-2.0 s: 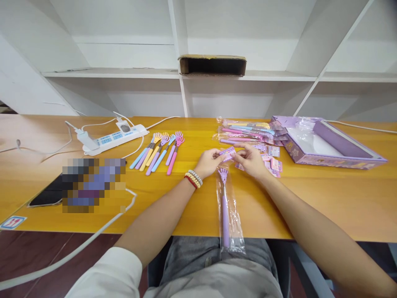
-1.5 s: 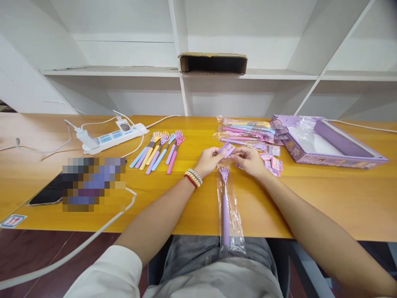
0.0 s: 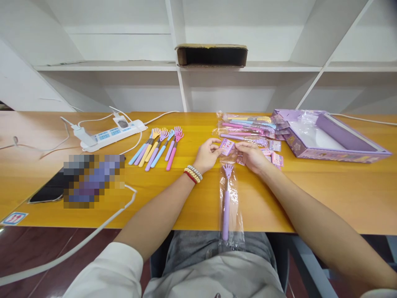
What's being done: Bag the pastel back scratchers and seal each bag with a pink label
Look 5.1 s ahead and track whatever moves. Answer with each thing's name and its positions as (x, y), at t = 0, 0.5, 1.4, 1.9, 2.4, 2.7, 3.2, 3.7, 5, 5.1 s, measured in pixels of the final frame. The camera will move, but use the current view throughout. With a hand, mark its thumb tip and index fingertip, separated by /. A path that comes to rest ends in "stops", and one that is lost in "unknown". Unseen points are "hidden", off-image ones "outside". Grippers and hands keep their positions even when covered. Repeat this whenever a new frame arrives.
left hand: (224, 151)/(221, 144) (226, 152)/(220, 144) (225, 149)/(227, 144) (226, 150)/(222, 143) (226, 152)/(222, 144) (226, 153)/(222, 144) (226, 152)/(221, 143) (225, 148)/(220, 143) (230, 150)/(226, 152) (229, 150)/(226, 151)
right hand: (235, 146)/(235, 148) (236, 146)/(234, 148) (235, 146)/(232, 149) (235, 148)/(233, 149) (235, 150)/(236, 144) (236, 152)/(234, 151) (234, 149)/(233, 151) (234, 153)/(234, 151) stops

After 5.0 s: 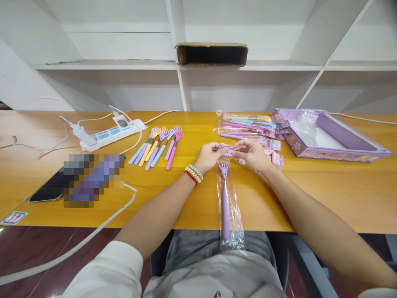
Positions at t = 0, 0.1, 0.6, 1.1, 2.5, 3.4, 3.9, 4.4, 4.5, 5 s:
pink paper label: (226, 151) (226, 151) (226, 150) (227, 150) (227, 153) (227, 153) (226, 154) (238, 138) (237, 140) (240, 143)
right hand: (232, 154)/(234, 149) (232, 154)/(234, 149) (232, 154)/(234, 149) (233, 152)/(235, 145) (233, 151)/(233, 147) (232, 155)/(230, 151) (232, 153)/(231, 152) (243, 141)/(245, 142) (242, 141)/(243, 141) (240, 146)/(248, 139)

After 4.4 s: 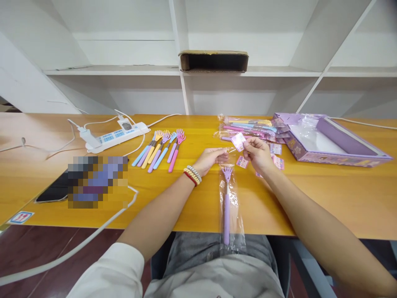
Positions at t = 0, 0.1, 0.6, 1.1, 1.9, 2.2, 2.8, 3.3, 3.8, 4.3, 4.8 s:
pink paper label: (239, 142) (238, 144) (241, 146) (245, 145) (234, 148) (230, 152) (227, 153) (228, 153) (228, 156) (228, 159) (227, 160)
right hand: (244, 144)/(246, 146) (243, 145)/(244, 145) (241, 149)/(249, 143) (241, 150)/(243, 145) (237, 151)/(235, 146) (235, 153)/(231, 146) (237, 152)/(229, 149) (236, 153)/(228, 149) (235, 154)/(231, 143) (233, 157)/(233, 144) (233, 159)/(233, 151)

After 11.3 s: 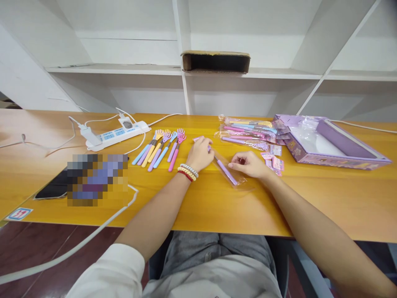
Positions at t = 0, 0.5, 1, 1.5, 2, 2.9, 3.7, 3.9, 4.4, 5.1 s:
purple back scratcher in clear bag: (219, 162) (214, 156) (214, 154) (219, 156) (218, 153) (218, 152) (219, 148) (217, 141) (218, 135) (216, 135)
pink paper label: (198, 140) (199, 137) (197, 135) (207, 137) (206, 135) (209, 134) (204, 133) (202, 116) (204, 107) (198, 106)
left hand: (210, 150)/(212, 145) (220, 155)/(219, 155) (218, 154)/(214, 149) (225, 157)/(221, 153) (223, 161)/(217, 167) (226, 170)/(223, 173) (226, 158)/(223, 159) (228, 158)/(225, 157) (233, 159)/(226, 157) (231, 161)/(223, 158)
right hand: (230, 165)/(235, 167) (237, 187)/(235, 177) (230, 178)/(228, 177) (227, 172)/(228, 172) (225, 169)/(229, 162) (225, 168)/(226, 157) (229, 158)/(234, 165) (231, 156)/(234, 161) (233, 156)/(236, 158) (231, 155)/(230, 162)

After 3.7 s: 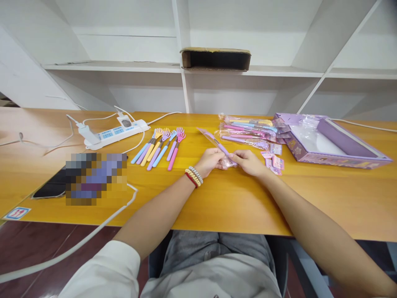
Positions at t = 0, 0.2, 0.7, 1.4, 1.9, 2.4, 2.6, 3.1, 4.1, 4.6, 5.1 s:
purple back scratcher in clear bag: (218, 147) (217, 140) (218, 134) (216, 134) (228, 139) (226, 139) (226, 139) (228, 143) (246, 130) (251, 121) hidden
pink paper label: (204, 132) (202, 115) (204, 105) (198, 104) (223, 114) (218, 113) (218, 112) (223, 117) (266, 122) hidden hidden
left hand: (226, 157)/(223, 158) (227, 157)/(225, 156) (233, 158)/(226, 156) (230, 160)/(223, 157) (234, 160)/(227, 157) (232, 160)/(226, 158) (233, 160)/(226, 158) (230, 164)/(225, 162) (222, 150)/(221, 151) (226, 156)/(225, 157) (227, 158)/(227, 160)
right hand: (229, 157)/(234, 164) (231, 155)/(234, 160) (233, 155)/(236, 157) (231, 154)/(230, 161) (231, 155)/(239, 167) (230, 156)/(236, 168) (230, 156)/(236, 168) (230, 163)/(230, 166) (232, 134)/(238, 139) (242, 114)/(245, 114) unknown

